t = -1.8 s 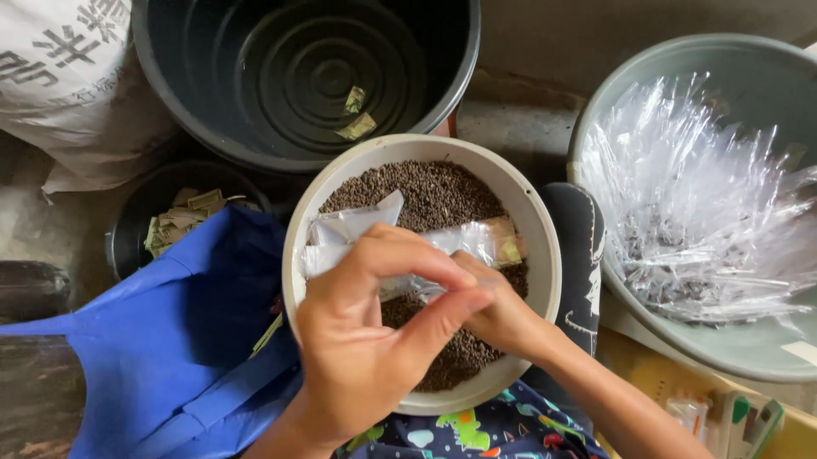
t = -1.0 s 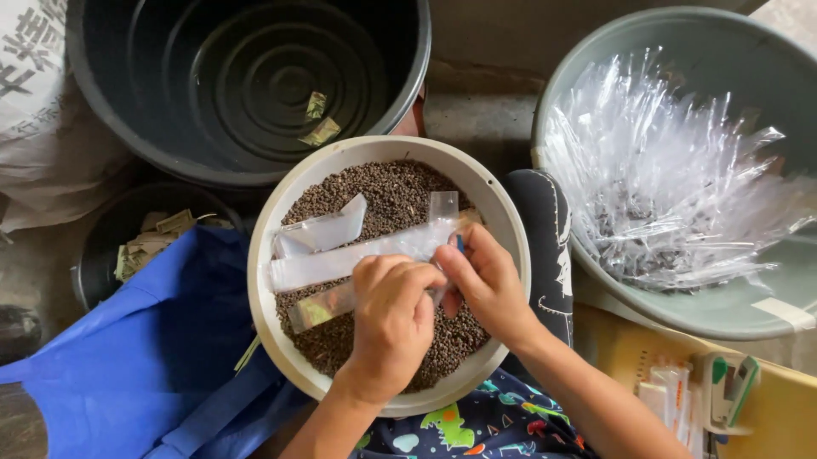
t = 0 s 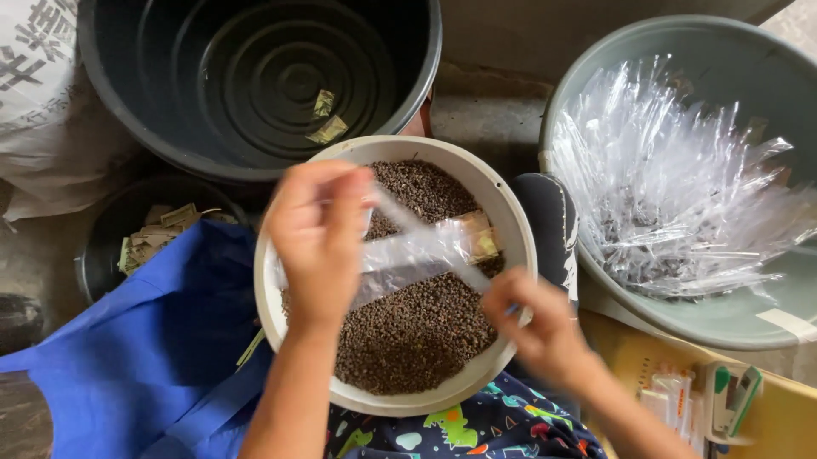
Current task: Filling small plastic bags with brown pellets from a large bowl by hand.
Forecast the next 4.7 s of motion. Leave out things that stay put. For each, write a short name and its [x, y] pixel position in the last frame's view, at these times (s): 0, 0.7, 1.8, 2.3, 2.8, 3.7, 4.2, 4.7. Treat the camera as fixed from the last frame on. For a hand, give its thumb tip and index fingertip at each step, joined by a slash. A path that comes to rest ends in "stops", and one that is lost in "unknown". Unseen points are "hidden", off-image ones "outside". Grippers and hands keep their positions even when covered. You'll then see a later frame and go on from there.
small blue spoon: [513, 310] [507, 273] [522, 236] [582, 208] hidden hidden hidden [385, 319]
small clear plastic bag: [383, 283] [354, 291] [420, 278] [492, 241] [466, 241] [400, 262] hidden hidden
left hand: [364, 178]/[363, 175] [475, 250]/[473, 246] [456, 288]/[416, 241] [439, 287]/[449, 304] [446, 293]/[463, 289] [346, 213]/[346, 210] [482, 258]/[491, 251] [456, 349]/[434, 334]
right hand: [495, 318]/[491, 314] [521, 254]/[502, 222] [507, 241]/[483, 233] [552, 202]/[553, 210] [465, 252]/[457, 260] [453, 323]/[452, 325] [651, 231]/[673, 212] [431, 313]/[407, 289]

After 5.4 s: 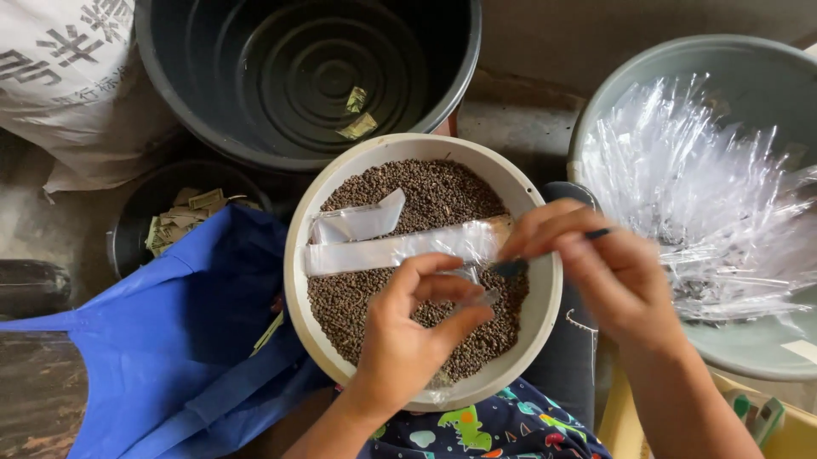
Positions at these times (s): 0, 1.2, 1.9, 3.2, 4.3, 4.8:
small blue spoon: [549, 251] [492, 249] hidden [462, 250] hidden [544, 285]
small clear plastic bag: [470, 287] [471, 244] [464, 289] hidden hidden hidden
small clear plastic bag: hidden hidden hidden [467, 300] [467, 276] [492, 274]
left hand: [489, 320]/[462, 268] [459, 290]/[482, 287] [464, 279]/[467, 279] [475, 335]/[457, 324] [488, 297]/[450, 265] [526, 300]/[503, 224]
right hand: [560, 246]/[531, 255] [472, 253]/[477, 254] [475, 287]/[465, 273] [448, 265]/[438, 266] [460, 292]/[455, 274] [507, 288]/[495, 277]

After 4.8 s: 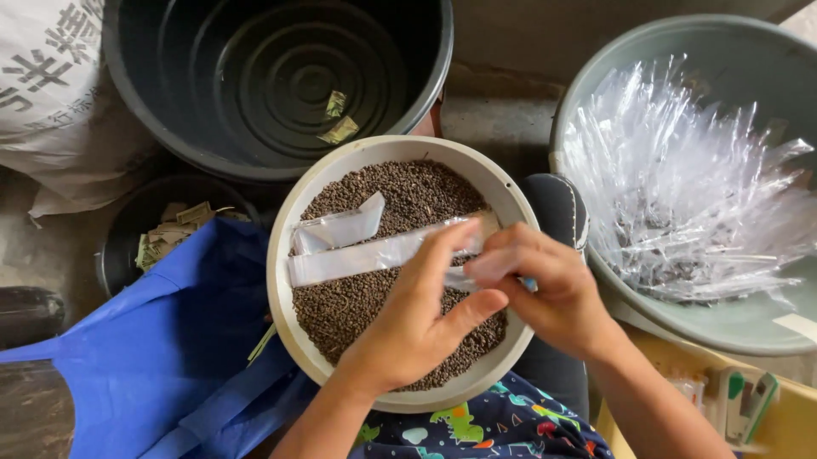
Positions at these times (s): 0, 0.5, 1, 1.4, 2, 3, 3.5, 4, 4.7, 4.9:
small blue spoon: [523, 282] [485, 343] hidden hidden hidden [423, 278] [540, 225] [503, 244] [469, 261] [465, 282]
small clear plastic bag: [470, 274] [436, 284] [447, 286] [453, 293] hidden hidden hidden hidden hidden hidden
small clear plastic bag: hidden hidden hidden hidden hidden [370, 352] [422, 304] [475, 281] [447, 255] [427, 288]
left hand: [500, 298]/[477, 224] [436, 266]/[439, 241] [453, 289]/[453, 272] [453, 295]/[453, 276] [486, 252]/[493, 237] [406, 375]/[300, 342] [461, 310]/[436, 275] [492, 325]/[470, 261] [437, 295]/[451, 291] [424, 279]/[425, 260]
right hand: [488, 286]/[474, 276] [458, 337]/[449, 331] [453, 296]/[456, 289] [466, 288]/[459, 269] [653, 226]/[660, 225] [414, 291]/[415, 300] [557, 216]/[532, 221] [463, 289]/[465, 293] [451, 268]/[460, 271] [442, 291]/[435, 293]

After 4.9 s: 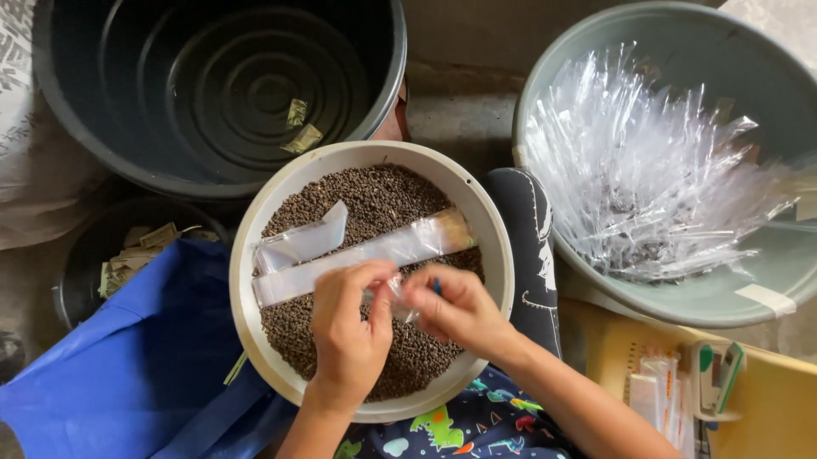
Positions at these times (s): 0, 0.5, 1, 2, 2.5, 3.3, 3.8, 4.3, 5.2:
white bowl of brown pellets: [371, 282] [371, 282] [381, 274] [389, 285] [381, 287] stops
small blue spoon: [435, 287] hidden hidden hidden [610, 226] [500, 254] [433, 271] [508, 227] [462, 343]
small clear plastic bag: [396, 296] [416, 296] [424, 190] hidden hidden hidden hidden hidden hidden
small clear plastic bag: hidden hidden hidden hidden hidden hidden [380, 332] [388, 296] [400, 261]
left hand: [392, 288]/[390, 269] [433, 337]/[421, 299] [253, 198]/[227, 190] [282, 221]/[270, 202] [480, 248]/[483, 245] [449, 301]/[470, 283] [399, 356]/[353, 344] [436, 299]/[407, 262] [399, 267]/[409, 239]
right hand: [412, 298]/[406, 300] [430, 291]/[429, 288] [520, 256]/[512, 250] [564, 209]/[571, 190] [587, 210]/[577, 200] [448, 296]/[429, 286] [428, 261]/[426, 288] [518, 224]/[494, 225] [433, 341]/[425, 337]

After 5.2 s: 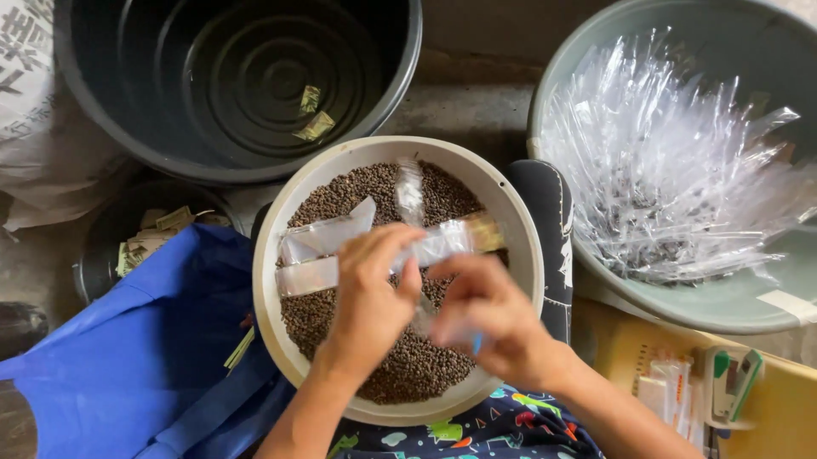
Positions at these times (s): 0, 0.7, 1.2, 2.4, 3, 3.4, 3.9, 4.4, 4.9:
small blue spoon: [476, 342] [483, 283] [547, 276] [368, 325] [469, 259] [509, 261] [558, 264] [485, 248] [492, 286]
small clear plastic bag: [414, 255] [437, 303] [439, 207] hidden hidden hidden hidden hidden hidden
small clear plastic bag: hidden hidden hidden [409, 344] [393, 336] [376, 290] [409, 242] [441, 245] [441, 304]
left hand: [412, 261]/[423, 233] [431, 284]/[435, 275] [374, 162]/[364, 142] [417, 369]/[386, 354] [452, 343]/[424, 312] [434, 294]/[363, 256] [395, 234]/[401, 231] [433, 277]/[445, 269] [433, 285]/[442, 283]
right hand: [446, 337]/[437, 334] [455, 293]/[460, 317] [524, 274]/[514, 268] [422, 297]/[414, 292] [469, 229]/[462, 258] [433, 291]/[424, 271] [516, 270]/[509, 270] [452, 247]/[473, 240] [460, 294]/[457, 305]

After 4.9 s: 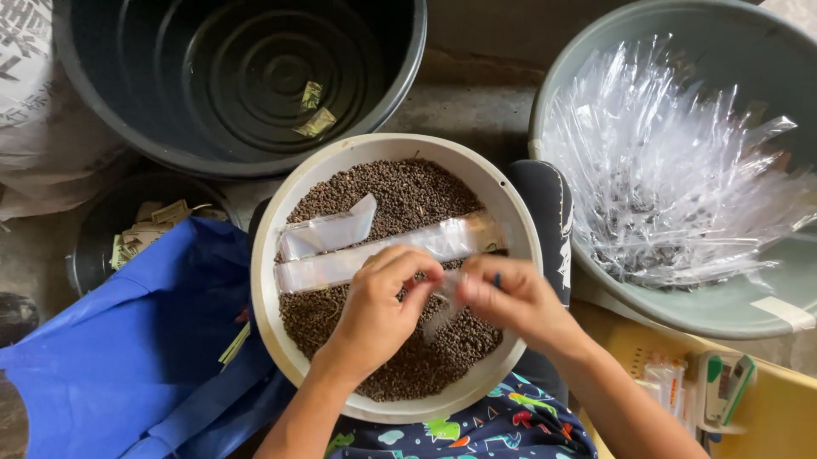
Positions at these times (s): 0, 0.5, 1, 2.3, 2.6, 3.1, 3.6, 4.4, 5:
small blue spoon: [497, 282] [518, 301] [651, 223] [473, 265] [494, 254] [529, 235] [562, 217] [513, 263] [483, 292]
small clear plastic bag: [446, 298] [402, 210] hidden hidden hidden hidden hidden hidden hidden
small clear plastic bag: hidden hidden hidden [389, 328] [398, 284] [438, 285] [434, 237] [463, 244] [433, 302]
left hand: [438, 279]/[448, 277] [331, 156]/[336, 153] [494, 247]/[498, 244] [453, 338]/[430, 314] [450, 285]/[420, 254] [474, 325]/[442, 309] [428, 272]/[437, 287] [434, 283]/[458, 271] [424, 291]/[433, 281]
right hand: [465, 288]/[460, 300] [489, 294]/[478, 289] [635, 212]/[635, 202] [475, 242]/[464, 265] [487, 254]/[463, 249] [434, 313]/[434, 306] [524, 228]/[521, 210] [477, 237]/[473, 241] [453, 303]/[446, 320]

